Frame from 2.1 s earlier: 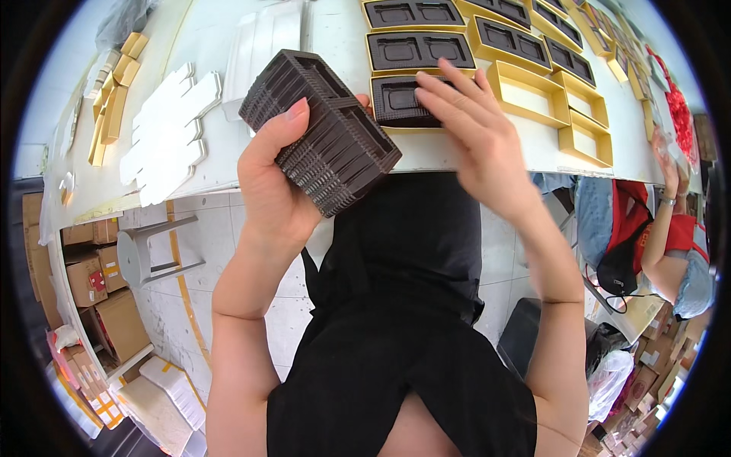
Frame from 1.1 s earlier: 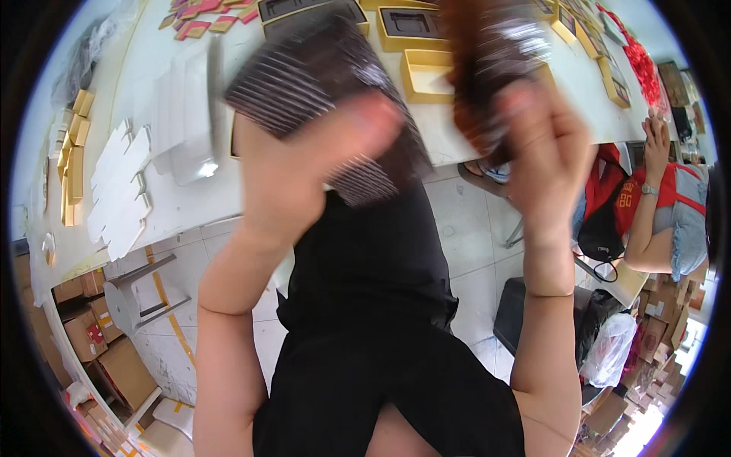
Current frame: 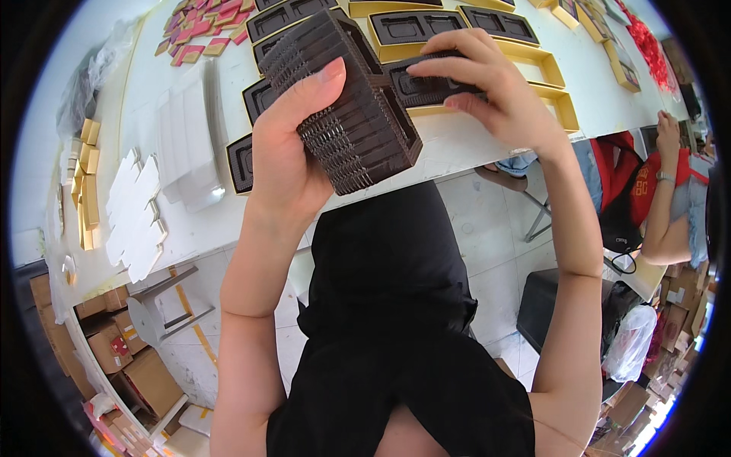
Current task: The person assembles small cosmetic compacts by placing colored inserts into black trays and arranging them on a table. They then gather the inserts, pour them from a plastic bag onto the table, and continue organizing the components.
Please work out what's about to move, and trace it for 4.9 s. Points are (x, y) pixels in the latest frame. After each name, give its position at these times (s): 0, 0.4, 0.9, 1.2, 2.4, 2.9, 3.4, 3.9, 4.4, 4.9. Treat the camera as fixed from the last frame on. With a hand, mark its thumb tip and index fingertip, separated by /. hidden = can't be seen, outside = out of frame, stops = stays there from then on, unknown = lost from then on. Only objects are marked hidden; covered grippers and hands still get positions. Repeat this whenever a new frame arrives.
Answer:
stack of black plastic trays: (343, 103) (347, 99) (340, 98) (345, 104) (467, 20) (474, 30) (480, 44) (475, 48) (467, 53) (481, 60)
black plastic tray: (432, 80) (434, 90) (435, 94) (417, 89) (427, 98) stops
black plastic tray: hidden hidden hidden hidden (518, 64) (506, 37) (493, 13) (492, 10) (478, 11) (482, 12)
left hand: (319, 63)/(355, 53) (316, 55)/(357, 54) (315, 61)/(351, 50) (344, 91)/(348, 54) outside outside (514, 50)/(494, 29) (508, 60)/(490, 31) (495, 57)/(488, 32) (513, 67)/(500, 43)
right hand: (453, 100)/(422, 73) (442, 98)/(458, 61) (468, 83)/(460, 66) (412, 109)/(431, 58) (531, 58)/(517, 37) (506, 48)/(492, 24) (469, 49)/(481, 41) (471, 46)/(486, 42) (469, 39)/(488, 26) (482, 44)/(500, 36)

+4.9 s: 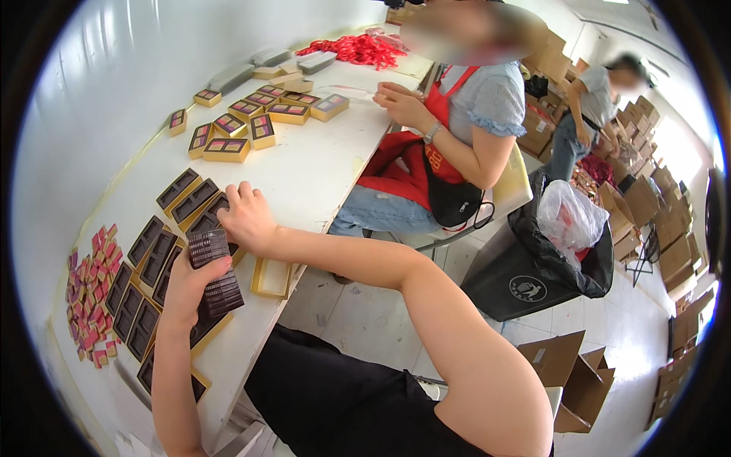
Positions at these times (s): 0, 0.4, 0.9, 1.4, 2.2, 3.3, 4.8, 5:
stack of black plastic trays: (215, 272) (212, 261) (194, 256) (147, 280) (189, 274) (183, 276) (83, 395) (83, 395)
black plastic tray: (209, 217) (218, 224) (230, 233) (219, 230) (219, 230) (219, 230) (219, 230) (223, 242)
gold box: (236, 254) (233, 248) (229, 242) (224, 232) (224, 232) (224, 232) (224, 232) (226, 244)
gold box: (272, 276) (272, 276) (272, 276) (272, 276) (272, 276) (240, 274) stops
gold box with black tray: (194, 202) (194, 202) (194, 202) (194, 202) (194, 202) (194, 202) (190, 223) (193, 225)
left hand: (227, 261)/(220, 244) (224, 255)/(220, 237) (196, 243)/(204, 233) (125, 244)/(142, 232) (157, 242)/(173, 243) (169, 247)/(182, 247) (184, 250)/(161, 214) (194, 260)/(172, 223)
right hand: (229, 235)/(232, 218) (232, 229)/(228, 214) (233, 238)/(218, 211) (196, 229)/(189, 191) (250, 250)/(230, 249) (255, 279)/(231, 265) (201, 202)/(186, 191) (221, 237)/(205, 227)

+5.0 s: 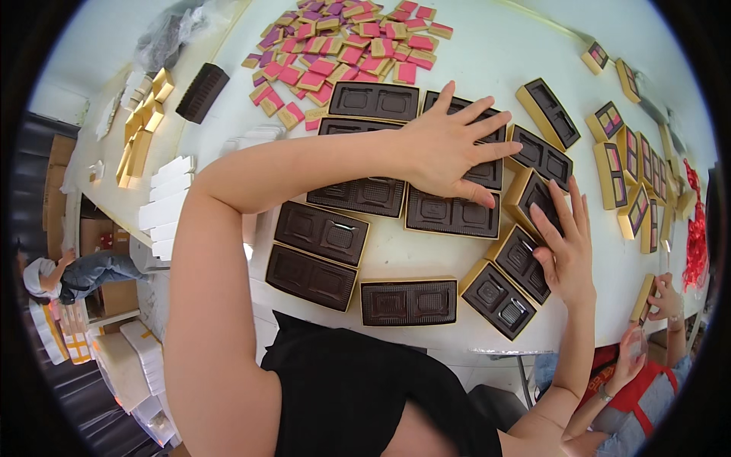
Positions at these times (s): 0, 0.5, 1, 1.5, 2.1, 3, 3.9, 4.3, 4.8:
gold box with black tray: (547, 113) (547, 113) (554, 126) (537, 121) (537, 121) (532, 134) (545, 146) (545, 150) (531, 138)
gold box with black tray: (539, 157) (539, 157) (539, 157) (539, 157) (539, 157) (534, 175) stops
gold box with black tray: (535, 203) (536, 218) stops
gold box with black tray: (463, 112) (474, 123) stops
gold box with black tray: (474, 169) (454, 165) stops
pile of pink and purple inserts: (343, 51) (349, 47) (357, 40) (350, 15) (359, 11) (390, 17) stops
pink and gold insert: hidden hidden hidden hidden hidden (455, 32) (547, 139) (547, 146) (547, 146)
left hand: (487, 207)/(518, 146) (307, 55)/(300, 5) (311, 102)/(321, 49) (343, 35)/(348, 4) (314, 37)/(313, 3) (449, 34)/(460, 16) (549, 133)/(545, 124) (553, 137)/(546, 124) (543, 136)/(541, 122)
right hand: (530, 253)/(531, 205) (584, 207)/(584, 156) (528, 98)/(518, 73) (434, 42)/outside (534, 59)/(518, 43) (566, 135)/(561, 119) (565, 146)/(563, 134) (555, 147)/(554, 133) (554, 141)/(551, 129)

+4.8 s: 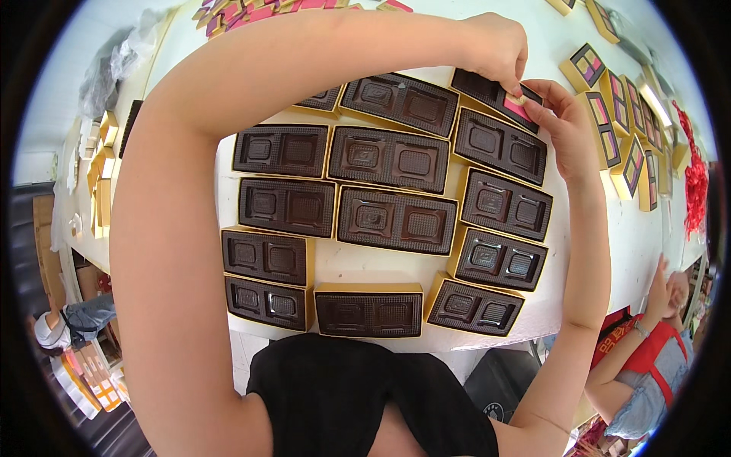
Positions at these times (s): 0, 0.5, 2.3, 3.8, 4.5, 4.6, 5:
gold box with black tray: (496, 99) (504, 92) (511, 93) stops
gold box with black tray: (400, 104) (407, 105) (391, 89) stops
pink and gold insert: (517, 105) (525, 107) (535, 92) stops
purple and gold insert: hidden hidden (523, 38) (488, 85) (495, 85) stops
purple and gold insert: hidden hidden (483, 67) (460, 63) (515, 110) (523, 113) (540, 123)
left hand: (511, 94)/(507, 77) (413, 83)/(411, 79) (507, 53)/(488, 42) (451, 53)/(454, 41) (485, 88)/(490, 89) (491, 85)/(498, 89) (485, 94)/(506, 78)
right hand: (525, 100)/(520, 84) (530, 104)/(527, 91) (555, 61)/(548, 36) (495, 113)/(501, 89) (534, 113)/(519, 92) (541, 109)/(523, 92) (542, 121)/(541, 100)

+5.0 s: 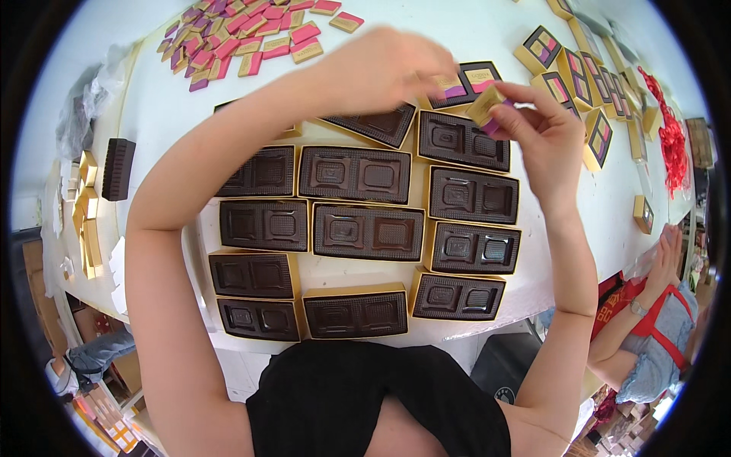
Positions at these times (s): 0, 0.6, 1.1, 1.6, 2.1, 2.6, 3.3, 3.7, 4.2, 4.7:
gold box with black tray: (463, 87) (463, 87) (463, 87) (463, 87) (463, 87) (464, 68) (494, 67) (502, 49) (517, 57) (517, 57)
gold box with black tray: (464, 142) (464, 142) (456, 135) (464, 143) (474, 144) (468, 124) (489, 108) (494, 80) (505, 85) (505, 85)
gold box with black tray: (473, 194) (473, 194) (473, 194) (473, 194) (473, 194) (473, 194) (473, 194) (473, 194) (467, 193) (463, 163)
purple and gold insert: (491, 111) (456, 134) (440, 131) (495, 70) stops
pink and gold insert: hidden hidden (358, 23) (483, 143) (505, 118) (527, 93) stops
purple and gold insert: hidden hidden hidden hidden hidden hidden hidden hidden (221, 53) (361, 66)
left hand: (435, 92)/(454, 73) (435, 164)/(445, 115) (364, 28)/(355, 9) (444, 129)/(483, 142) (443, 182)/(485, 146) (244, 14)/outside (237, 20)/(240, 8) (237, 40)/(246, 20) (229, 38)/(221, 32) (401, 53)/(402, 34)
right hand: (494, 108)/(491, 88) (464, 125)/(466, 120) (432, 201)/(455, 143) (546, 135)/(528, 116) (497, 172)/(492, 141) (465, 113)/(455, 63) (494, 109)/(495, 66) (505, 84)/(505, 51) (486, 200)/(473, 152) (436, 74)/(423, 30)

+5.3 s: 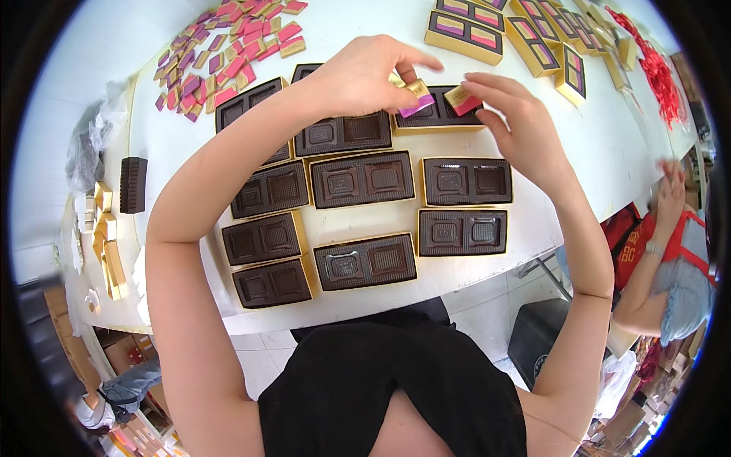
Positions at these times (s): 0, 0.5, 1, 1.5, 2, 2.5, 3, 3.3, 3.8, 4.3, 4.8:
black plastic tray: (467, 181) (467, 181) (467, 181) (467, 181) (467, 181) (467, 181) (467, 181) (467, 181) (467, 181) (464, 191) (443, 96)
black plastic tray: (463, 232) (463, 232) (463, 232) (463, 232) (463, 232) (463, 232) (463, 232) (463, 232) (463, 232) (452, 246) (443, 151)
gold box: (466, 181) (466, 181) (466, 181) (466, 181) (466, 181) (466, 181) (466, 181) (466, 181) (466, 181) (462, 191) (441, 97)
gold box: (461, 232) (461, 232) (461, 232) (461, 232) (461, 232) (461, 232) (461, 232) (461, 232) (461, 232) (450, 246) (442, 151)
gold box with black tray: (440, 110) (440, 110) (440, 110) (433, 105) (435, 108) (435, 108) (435, 108) (435, 108) (435, 108) (435, 108) (417, 63)
pink and gold insert: (395, 81) (391, 70) (386, 60) (382, 50) (449, 138) (480, 174) (493, 185) (490, 180) (491, 183) (491, 186) hidden
purple and gold insert: hidden hidden hidden hidden hidden (197, 80) (245, 48) (468, 176) (454, 190) (442, 194) (426, 97)
left hand: (416, 91)/(427, 74) (422, 90)/(417, 80) (425, 104)/(405, 84) (393, 41)/(396, 39) (390, 89)/(363, 40) (189, 85)/(186, 80) (232, 47)/(240, 40) (455, 167)/(471, 147) (405, 174)/(412, 152) (199, 71)/(190, 60) (230, 64)/(232, 52)
right hand: (486, 108)/(471, 85) (465, 141)/(463, 103) (453, 160)/(457, 102) (441, 145)/(432, 105) (474, 154)/(463, 137) (508, 195)/(488, 171) (515, 205)/(501, 183) (511, 203)/(502, 180) (462, 187)/(450, 171) (446, 252)/(453, 187) (437, 142)/(436, 90)

